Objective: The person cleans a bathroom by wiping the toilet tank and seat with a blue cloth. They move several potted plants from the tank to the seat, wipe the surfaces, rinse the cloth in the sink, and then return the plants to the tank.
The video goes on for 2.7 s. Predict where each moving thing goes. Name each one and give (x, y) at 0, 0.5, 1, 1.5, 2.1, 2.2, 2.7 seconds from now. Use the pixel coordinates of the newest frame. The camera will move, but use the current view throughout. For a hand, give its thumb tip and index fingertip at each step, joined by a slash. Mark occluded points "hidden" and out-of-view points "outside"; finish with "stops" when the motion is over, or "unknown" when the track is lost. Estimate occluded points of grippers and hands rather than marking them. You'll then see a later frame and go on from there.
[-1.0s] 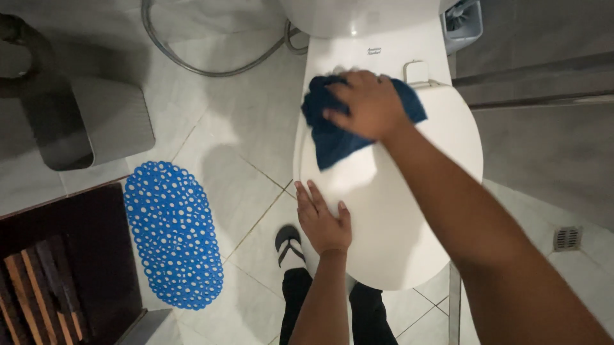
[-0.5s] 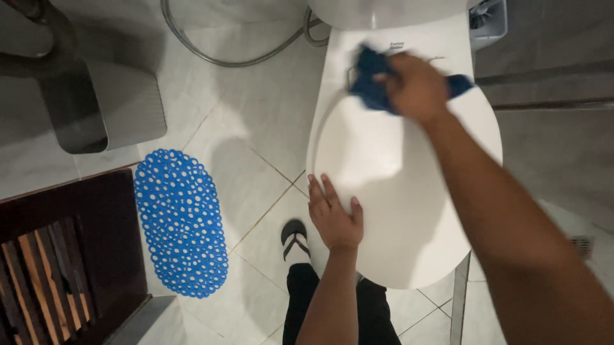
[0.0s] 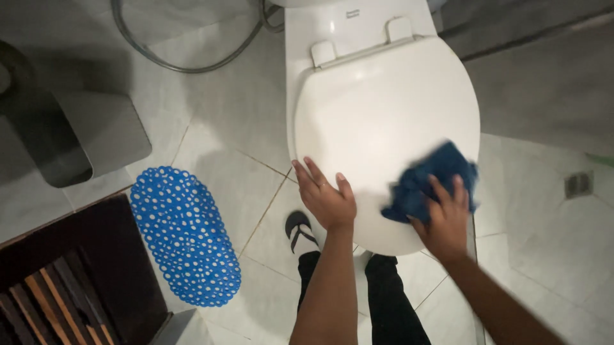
dark blue cloth: (430, 184) (417, 232) (418, 270) outside outside outside (579, 15)
white toilet lid: (386, 142) (386, 142) (386, 142) (431, 72) (455, 29) (466, 28) outside
left hand: (340, 176)/(306, 158) (368, 227)/(348, 188) (376, 260)/(415, 239) (423, 169)/(453, 100) (496, 107)/(504, 31) (484, 88)/(501, 17) outside
right hand: (406, 216)/(419, 199) (413, 227)/(430, 238) (432, 268)/(429, 263) outside outside outside (560, 79)/outside

